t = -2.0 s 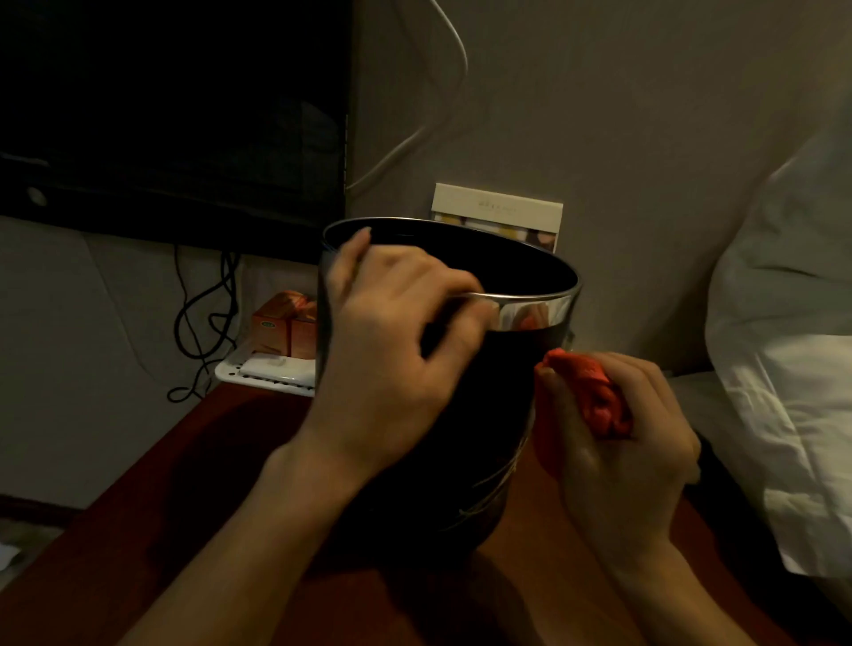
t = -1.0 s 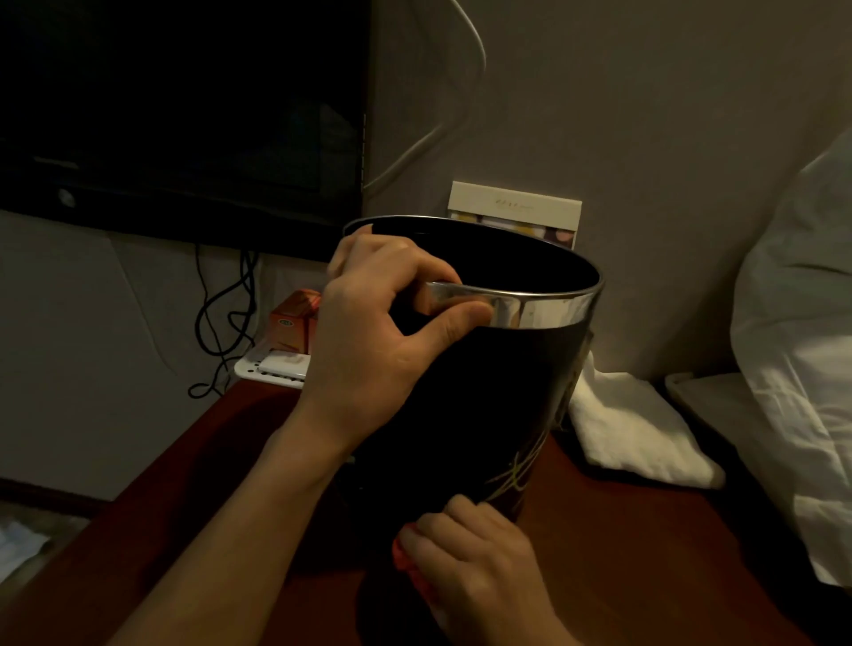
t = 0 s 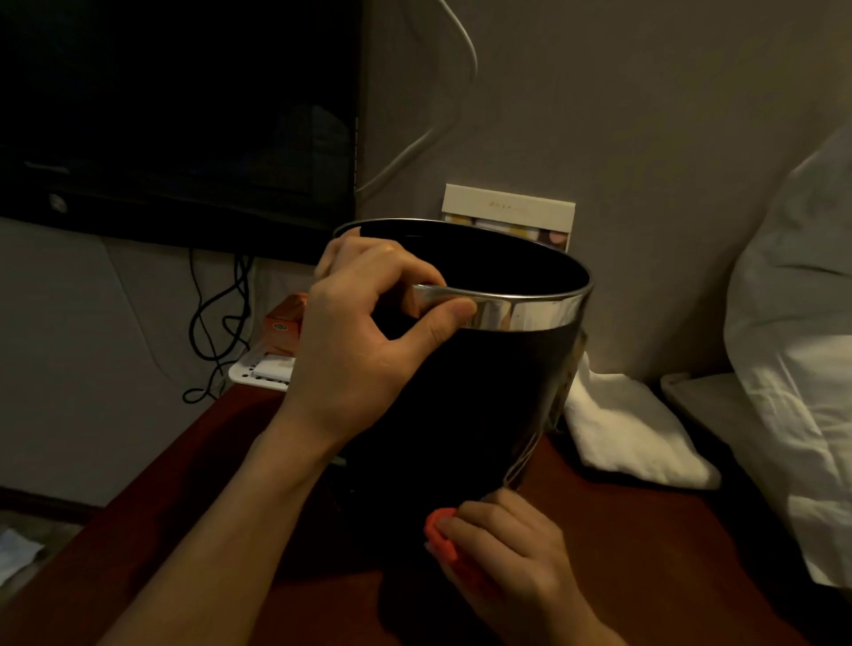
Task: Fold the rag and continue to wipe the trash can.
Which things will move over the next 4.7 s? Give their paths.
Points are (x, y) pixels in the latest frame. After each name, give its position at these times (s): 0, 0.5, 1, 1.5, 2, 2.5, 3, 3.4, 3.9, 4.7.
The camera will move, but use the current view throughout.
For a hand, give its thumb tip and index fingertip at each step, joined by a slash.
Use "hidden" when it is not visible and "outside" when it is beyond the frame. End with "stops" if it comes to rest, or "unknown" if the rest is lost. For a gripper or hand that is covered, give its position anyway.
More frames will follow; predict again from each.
red rag: (453, 546) (624, 397) (463, 499) (425, 481) (512, 471) (499, 501) (444, 550) (487, 494) (433, 532) (486, 500)
left hand: (467, 297)/(446, 285) (498, 307)/(483, 297) (497, 304)/(477, 297) (496, 300)/(478, 296) (490, 301)/(472, 296) (476, 294)/(458, 293) (532, 329)/(498, 295) (494, 308)/(463, 290) (491, 310)/(461, 293) (482, 307)/(450, 289)
right hand: (438, 520)/(445, 505) (614, 365)/(637, 351) (461, 486)/(461, 467) (419, 466)/(423, 453) (482, 454)/(489, 430) (472, 484)/(478, 470) (430, 524)/(432, 517) (468, 477)/(471, 465) (420, 523)/(422, 516) (458, 488)/(461, 476)

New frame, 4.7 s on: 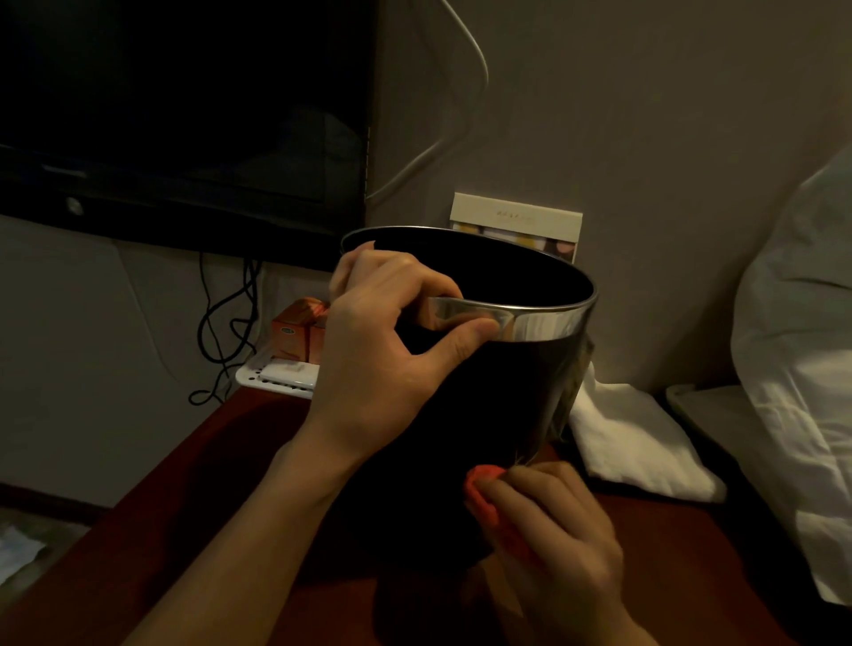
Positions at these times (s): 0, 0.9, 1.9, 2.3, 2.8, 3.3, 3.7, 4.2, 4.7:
black trash can with silver rim: (453, 397) (458, 400) (460, 400) (459, 400) (455, 396) (453, 398) (461, 397) (466, 405) (469, 402)
red rag: (493, 509) (471, 524) (449, 553) (439, 556) (562, 393) (591, 353) (492, 450) (649, 370) (446, 420)
left hand: (493, 317)/(462, 299) (499, 322)/(468, 294) (509, 321)/(481, 300) (471, 298)/(458, 293) (457, 281)/(463, 296) (446, 284)/(452, 299) (508, 308)/(508, 304) (467, 301)/(456, 297) (469, 297)/(457, 293)
right hand: (464, 496)/(467, 484) (459, 505)/(463, 493) (445, 533)/(447, 519) (434, 531)/(437, 525) (526, 376)/(543, 357) (561, 335)/(579, 315) (460, 427)/(477, 383) (630, 360)/(647, 334) (448, 417)/(450, 401)

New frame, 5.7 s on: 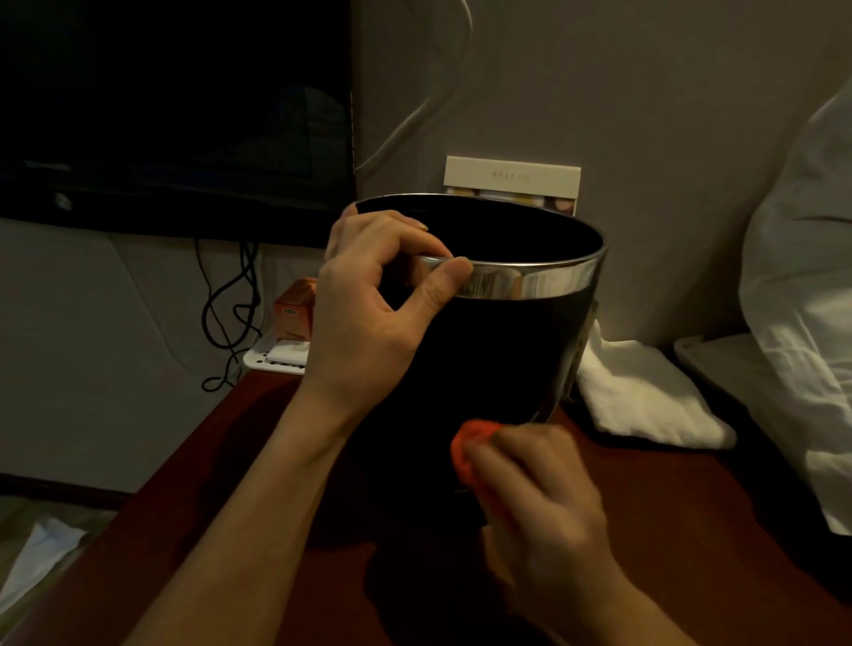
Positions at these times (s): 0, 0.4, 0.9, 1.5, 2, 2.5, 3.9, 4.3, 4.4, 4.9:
red rag: (474, 457) (485, 454) (499, 460) (568, 428) (461, 474) (486, 460) (509, 452) (548, 442) (497, 468) (588, 341)
left hand: (459, 259)/(446, 257) (459, 257)/(444, 257) (448, 250)/(441, 256) (484, 263)/(470, 264) (484, 264)/(471, 261) (483, 270)/(466, 260) (472, 270)/(446, 256) (493, 273)/(474, 259) (526, 287)/(507, 265) (475, 262)/(475, 262)
right hand: (473, 456)/(469, 440) (490, 463)/(482, 442) (483, 473)/(481, 453) (544, 403)/(565, 372) (468, 469)/(462, 454) (504, 456)/(500, 431) (493, 467)/(490, 446) (531, 430)/(527, 406) (492, 457)/(486, 442) (564, 325)/(581, 303)

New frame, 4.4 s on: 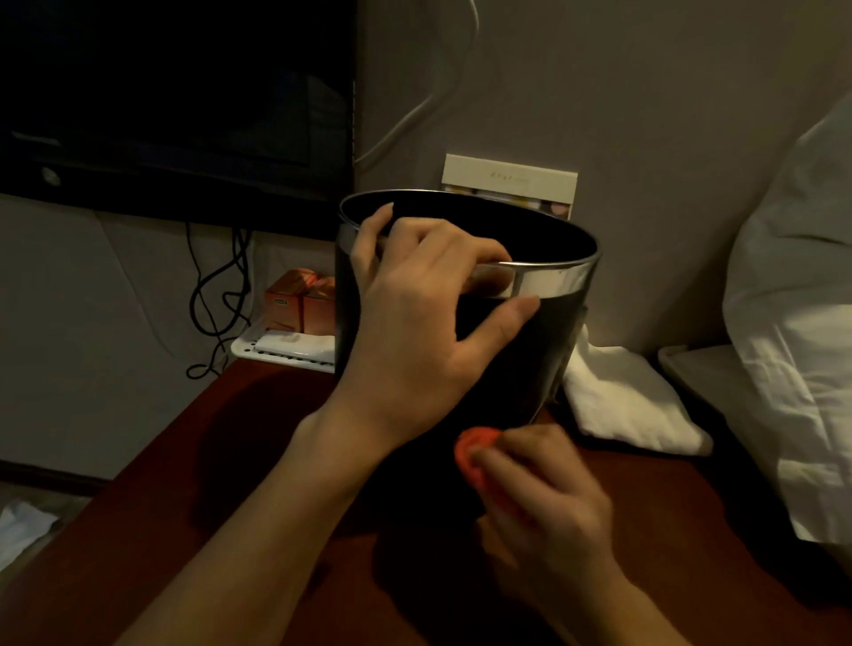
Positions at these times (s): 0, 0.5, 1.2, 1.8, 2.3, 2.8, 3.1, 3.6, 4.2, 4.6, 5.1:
black trash can with silver rim: (453, 357) (452, 357) (463, 367) (466, 366) (468, 366) (472, 370) (467, 361) (457, 358) (466, 361) stops
red rag: (482, 464) (577, 343) (600, 432) (545, 448) (570, 443) (541, 504) (585, 458) (510, 441) (551, 451) (541, 447) (466, 459)
left hand: (519, 286)/(502, 263) (471, 259)/(471, 259) (542, 297)/(526, 264) (498, 267)/(483, 252) (494, 266)/(481, 259) (532, 296)/(496, 260) (458, 255)/(459, 251) (464, 257)/(458, 256) (423, 236)/(432, 253) (501, 271)/(498, 263) (477, 260)/(476, 256)
right hand: (477, 453)/(472, 438) (554, 326)/(572, 305) (593, 414)/(602, 382) (536, 434)/(539, 407) (546, 455)/(543, 432) (531, 489)/(535, 467) (558, 439)/(562, 416) (513, 439)/(514, 421) (548, 447)/(546, 426) (534, 433)/(534, 415) (408, 475)/(407, 488)

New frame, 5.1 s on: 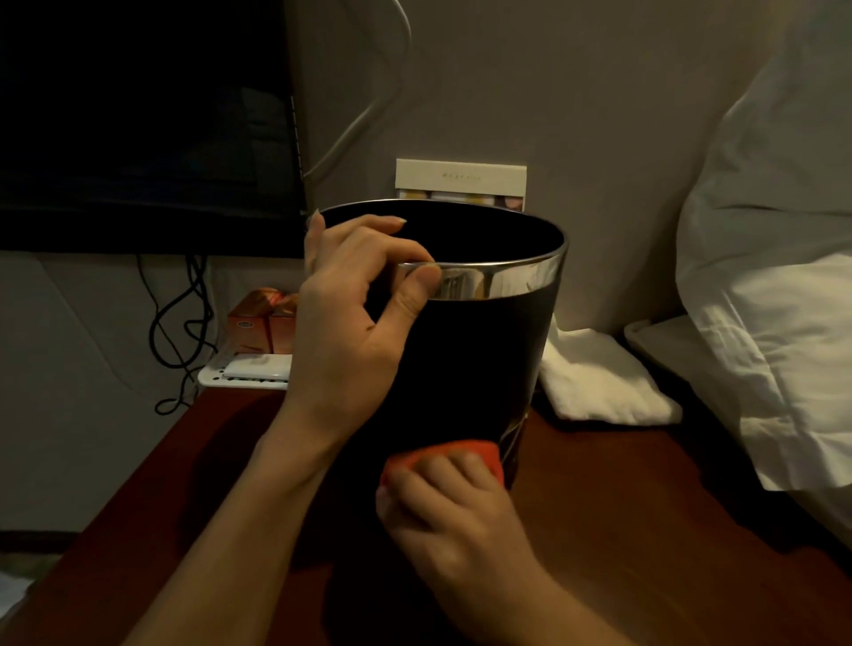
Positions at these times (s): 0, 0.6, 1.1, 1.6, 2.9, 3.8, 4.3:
black trash can with silver rim: (429, 362) (434, 365) (416, 364) (424, 366) (425, 366) (411, 361) (409, 362)
red rag: (446, 461) (550, 405) (522, 424) (523, 445) (475, 503) (508, 443) (459, 498)
left hand: (428, 265)/(427, 260) (478, 290)/(460, 268) (430, 275)/(413, 256) (497, 301)/(469, 262) (506, 322)/(458, 264) (413, 276)/(376, 255) (486, 299)/(453, 255)
right hand: (389, 486)/(391, 499) (519, 405)/(520, 384) (513, 407)/(514, 389) (522, 422)/(529, 396) (454, 481)/(460, 464) (489, 445)/(488, 430) (442, 480)/(442, 469)

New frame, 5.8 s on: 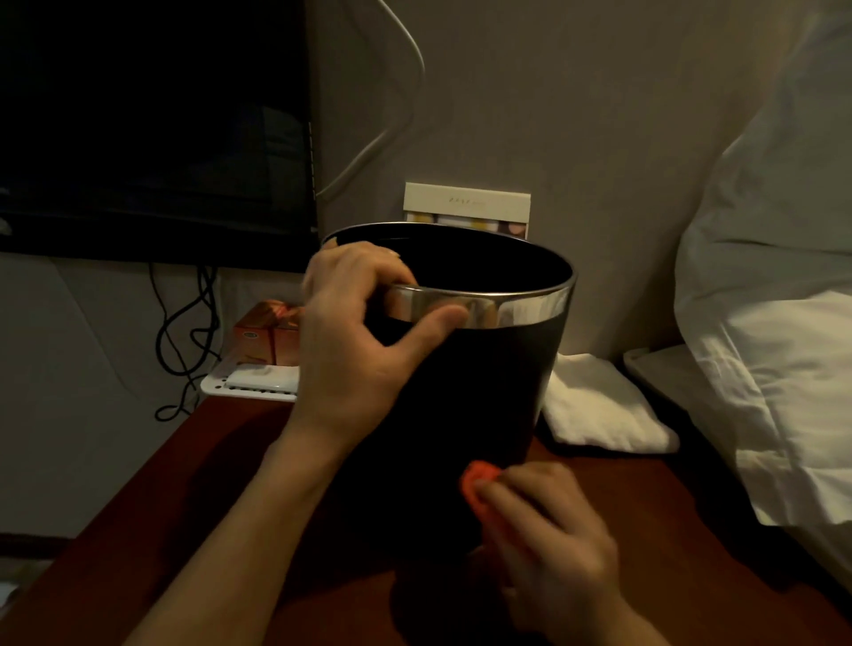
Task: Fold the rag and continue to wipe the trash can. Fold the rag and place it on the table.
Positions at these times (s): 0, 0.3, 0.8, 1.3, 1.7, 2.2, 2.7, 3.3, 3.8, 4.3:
red rag: (490, 512) (464, 507) (534, 436) (470, 508) (476, 526) (528, 483) (517, 576) outside outside outside
left hand: (451, 300)/(411, 282) (443, 307)/(394, 286) (433, 303)/(392, 285) (478, 318)/(443, 291) (432, 298)/(406, 285) (428, 293)/(403, 287) (440, 377)/(431, 313) outside/(588, 599) (496, 634)/(528, 592) outside/(516, 602)
right hand: (477, 497)/(474, 476) (288, 418)/(276, 361) (508, 444)/(511, 420) (462, 495)/(461, 481) (468, 517)/(469, 503) (516, 468)/(523, 450) (492, 522)/(500, 514) (587, 611)/(598, 595) outside/(642, 645) outside

